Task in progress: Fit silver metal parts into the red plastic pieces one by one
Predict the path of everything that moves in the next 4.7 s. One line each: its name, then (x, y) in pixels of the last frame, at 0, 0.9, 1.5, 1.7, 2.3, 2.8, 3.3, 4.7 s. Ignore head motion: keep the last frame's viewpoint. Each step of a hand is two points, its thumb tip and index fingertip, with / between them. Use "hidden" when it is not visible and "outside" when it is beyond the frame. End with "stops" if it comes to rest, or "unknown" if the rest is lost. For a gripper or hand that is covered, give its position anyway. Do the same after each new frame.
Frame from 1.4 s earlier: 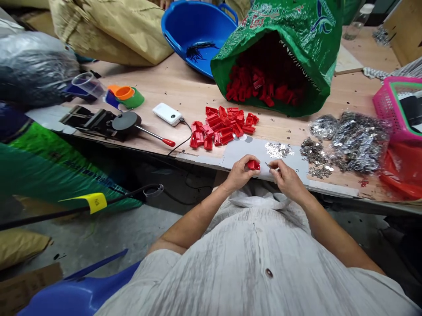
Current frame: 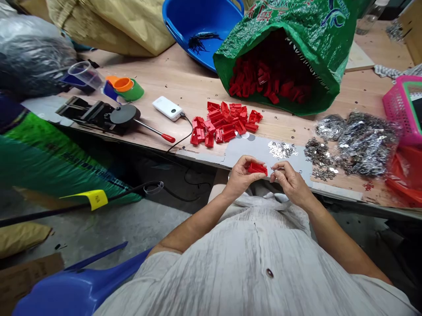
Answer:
left hand: (265, 175)/(256, 165) (262, 174)/(266, 165) (262, 175)/(266, 165) (262, 176)/(266, 165) (267, 176)/(262, 164) (257, 161)/(261, 164) (258, 161)/(257, 168) (260, 164)/(255, 173)
right hand: (275, 172)/(272, 170) (271, 173)/(267, 171) (269, 172)/(265, 172) (269, 171)/(265, 173) (279, 172)/(274, 171) (268, 175)/(262, 163) (269, 174)/(262, 163) (268, 172)/(268, 172)

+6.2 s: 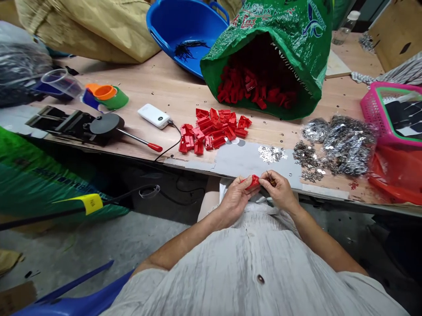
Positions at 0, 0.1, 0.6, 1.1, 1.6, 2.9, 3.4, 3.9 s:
red plastic piece: (219, 141) (219, 141) (219, 141) (219, 141) (229, 151) (251, 179) (252, 182) (255, 185)
small yellow-handled screwdriver: (270, 180) (277, 179) (299, 152) (297, 156) (293, 166) (274, 179) (270, 181) (275, 180)
left hand: (253, 179)/(248, 185) (256, 185)/(249, 189) (254, 198)/(255, 191) (215, 149)/(212, 140) (226, 154)/(222, 154) (262, 184)/(257, 175) (263, 184)/(260, 176) (266, 187)/(264, 180)
right hand: (260, 180)/(260, 182) (267, 177)/(267, 176) (295, 154)/(296, 155) (292, 158)/(293, 158) (289, 168)/(288, 167) (267, 179)/(265, 178) (262, 179)/(257, 179) (261, 181)/(265, 179)

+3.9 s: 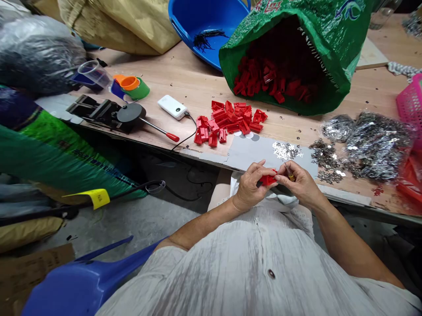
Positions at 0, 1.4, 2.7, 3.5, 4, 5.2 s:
red plastic piece: (268, 180) (263, 171) (265, 165) (262, 163) (262, 163) (268, 172)
small yellow-handled screwdriver: (290, 177) (307, 147) (286, 173) (285, 171) (279, 170) hidden
left hand: (280, 183)/(278, 176) (268, 179)/(263, 165) (268, 169)/(267, 153) (268, 170)/(269, 159) (267, 171)/(271, 159) (265, 166)/(261, 172)
right hand: (275, 176)/(279, 175) (304, 148)/(303, 150) (277, 172)/(273, 174) (280, 171)/(272, 165) (274, 170)/(269, 170) (275, 180)/(267, 167)

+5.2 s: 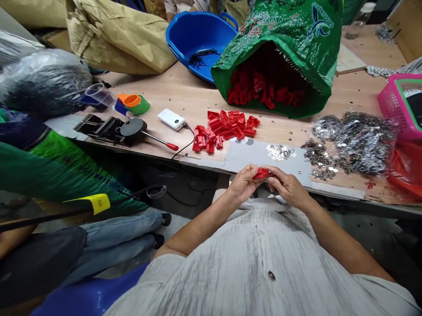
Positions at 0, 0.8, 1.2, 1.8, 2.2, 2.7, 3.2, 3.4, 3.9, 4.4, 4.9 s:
red plastic piece: (262, 173) (261, 181) (258, 187) hidden hidden hidden hidden hidden hidden hidden hidden
red plastic piece: (219, 142) (219, 142) (219, 142) (219, 142) (220, 141) (223, 143) (248, 155) (252, 158) (260, 171) (261, 175) (262, 176)
small yellow-handled screwdriver: hidden (280, 175) (315, 156) (317, 161) (307, 166) (308, 166) (305, 165) (297, 166) (280, 165) (278, 169) (278, 170)
left hand: (258, 166)/(255, 173) (261, 175)/(255, 181) (259, 195)/(260, 187) (225, 153)/(224, 147) (222, 149)/(217, 141) (225, 146)/(220, 148) (245, 159)/(246, 152) (249, 161)/(251, 153) (257, 165)/(261, 168) (260, 167)/(262, 170) (262, 168)/(262, 172)
right hand: (269, 179)/(261, 168) (275, 170)/(267, 171) (312, 158)/(309, 156) (313, 160)/(312, 162) (300, 168)/(300, 167) (303, 167)/(300, 166) (297, 164)/(297, 164) (289, 166)/(288, 167) (272, 164)/(268, 164) (270, 168)/(265, 170) (270, 171)/(265, 174)

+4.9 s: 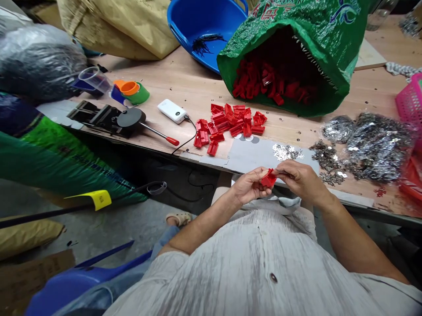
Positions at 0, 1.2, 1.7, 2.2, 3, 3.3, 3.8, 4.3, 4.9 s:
red plastic piece: (268, 179) (270, 174) (268, 176) (268, 177) (264, 174) (264, 173) (271, 169) (272, 169) (264, 167)
small yellow-handled screwdriver: (286, 174) (289, 175) (287, 177) (288, 179) (304, 149) (307, 150) (291, 173) (291, 177) (286, 175)
left hand: (269, 171)/(269, 174) (280, 182)/(278, 169) (275, 186)/(273, 175) (270, 182)/(269, 172) (264, 173)/(265, 161) (264, 171)/(265, 160) (273, 168)/(274, 158) (274, 169)/(275, 159) (272, 176)/(272, 163)
right hand: (277, 174)/(272, 177) (277, 172)/(284, 173) (274, 177)/(277, 172) (276, 179)/(274, 171) (301, 150)/(301, 150) (303, 150)/(304, 150) (281, 173)/(276, 172) (277, 180)/(276, 177) (279, 176)/(273, 172)

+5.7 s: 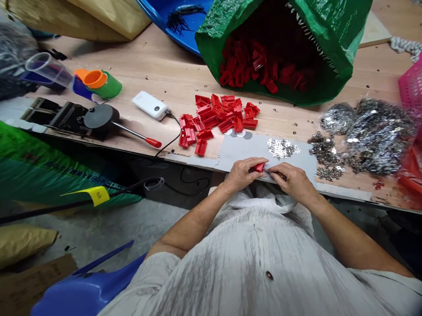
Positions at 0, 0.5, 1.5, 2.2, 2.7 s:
red plastic piece: (258, 167) (258, 167) (260, 173) (264, 181) (262, 182)
left hand: (267, 176)/(269, 162) (267, 177)/(270, 162) (266, 172)/(262, 167) (260, 169)/(265, 175) (261, 171)/(262, 175)
right hand: (273, 174)/(266, 173) (273, 174)/(267, 173) (277, 183)/(270, 170) (276, 182)/(265, 176) (268, 183)/(261, 179)

